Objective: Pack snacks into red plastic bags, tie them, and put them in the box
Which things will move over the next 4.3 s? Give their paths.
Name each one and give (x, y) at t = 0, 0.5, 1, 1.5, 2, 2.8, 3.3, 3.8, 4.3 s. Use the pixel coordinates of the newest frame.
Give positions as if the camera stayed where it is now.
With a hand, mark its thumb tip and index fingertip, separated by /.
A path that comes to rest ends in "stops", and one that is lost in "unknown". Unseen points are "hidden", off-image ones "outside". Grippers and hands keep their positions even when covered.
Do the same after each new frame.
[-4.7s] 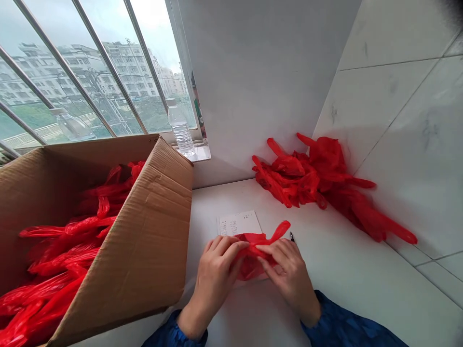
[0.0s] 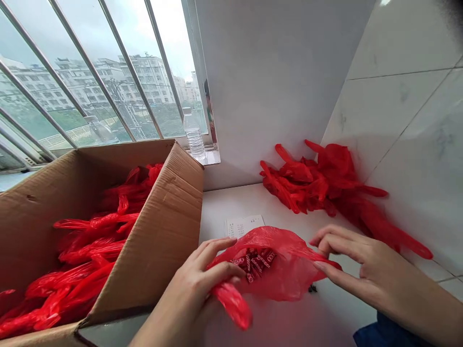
red plastic bag with snacks: (266, 264) (252, 266) (248, 273) (249, 271) (249, 260) (247, 259) (256, 258) (244, 265) (244, 265)
left hand: (226, 284)/(248, 276) (249, 257)/(246, 273) (239, 244)/(238, 237) (242, 243)/(250, 237) (219, 236)/(226, 236) (207, 234)/(215, 236) (245, 254)/(245, 228) (247, 264)/(243, 237) (247, 266)/(243, 238)
right hand: (316, 260)/(330, 271) (234, 267)/(233, 229) (247, 245)/(244, 240) (250, 240)/(258, 243) (282, 253)/(295, 248) (290, 253)/(299, 251) (262, 236)/(258, 220) (244, 253)/(243, 235) (245, 255)/(243, 237)

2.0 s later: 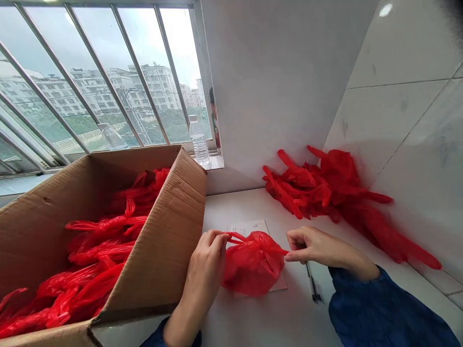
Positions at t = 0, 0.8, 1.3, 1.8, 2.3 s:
left hand: (224, 240)/(230, 240) (212, 238)/(219, 240) (249, 259)/(249, 232) (251, 270)/(246, 241) (251, 271)/(247, 243)
right hand: (285, 258)/(299, 254) (294, 259)/(303, 257) (265, 241)/(262, 225) (248, 257)/(246, 239) (249, 259)/(246, 241)

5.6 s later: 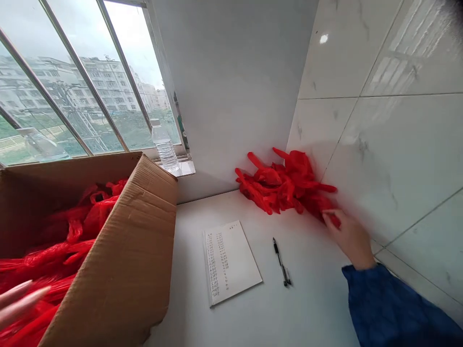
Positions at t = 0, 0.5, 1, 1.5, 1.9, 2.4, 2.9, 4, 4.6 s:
red plastic bag with snacks: (320, 207) (327, 218) (262, 259) (228, 271) (235, 265) (221, 267) (220, 270) (239, 267) (233, 257)
right hand: (324, 217)/(324, 215) (334, 210)/(334, 202) (291, 232)/(277, 218) (247, 246)/(238, 236) (260, 261)/(253, 254) (239, 251)/(241, 246) (247, 250)/(247, 253) (254, 250)/(250, 254) (265, 233)/(263, 242)

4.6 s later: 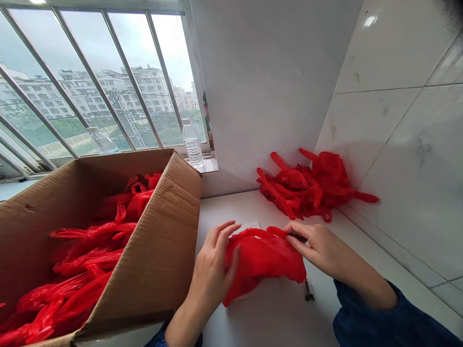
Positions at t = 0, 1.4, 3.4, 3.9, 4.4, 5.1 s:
red plastic bag with snacks: (262, 258) (264, 259) (253, 271) (250, 273) (248, 273) (257, 268)
left hand: (236, 244)/(241, 228) (242, 260)/(250, 266) outside/(238, 339) outside/(240, 338) (238, 309)/(237, 302) (209, 262)/(215, 268)
right hand: (289, 236)/(286, 245) (289, 230)/(294, 237) (269, 267)/(258, 273) unknown

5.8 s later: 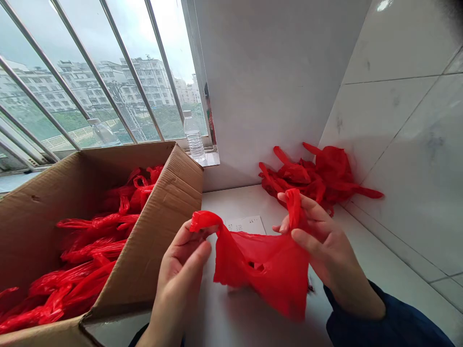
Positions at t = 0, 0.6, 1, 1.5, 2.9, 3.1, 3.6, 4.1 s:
red plastic bag with snacks: (262, 267) (253, 267) (261, 269) (251, 267) (251, 261) (257, 271) (260, 258) (249, 259)
left hand: (210, 237)/(209, 223) (231, 233)/(233, 241) (257, 249)/(255, 240) (243, 235)/(251, 228) (216, 226)/(219, 219) (236, 254)/(223, 220) (248, 258)/(253, 237) (239, 247)/(244, 243)
right hand: (290, 228)/(287, 198) (251, 251)/(255, 203) (262, 225)/(245, 223) (258, 239)/(259, 241) (291, 245)/(310, 252) (290, 240)/(285, 230) (278, 249)/(267, 234) (251, 268)/(244, 225)

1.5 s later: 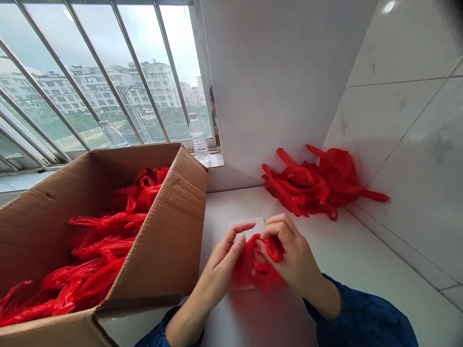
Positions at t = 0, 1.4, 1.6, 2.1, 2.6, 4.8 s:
red plastic bag with snacks: (255, 266) (255, 261) (261, 271) (264, 259) (253, 259) (264, 269)
left hand: (247, 235)/(255, 229) (220, 225)/(223, 219) (240, 254)/(227, 220) (251, 258)/(256, 238) (242, 247)/(248, 244) (264, 246)/(265, 250)
right hand: (262, 240)/(263, 241) (294, 246)/(314, 254) (293, 241)/(289, 231) (281, 251)/(271, 235) (254, 269)/(248, 226) unknown

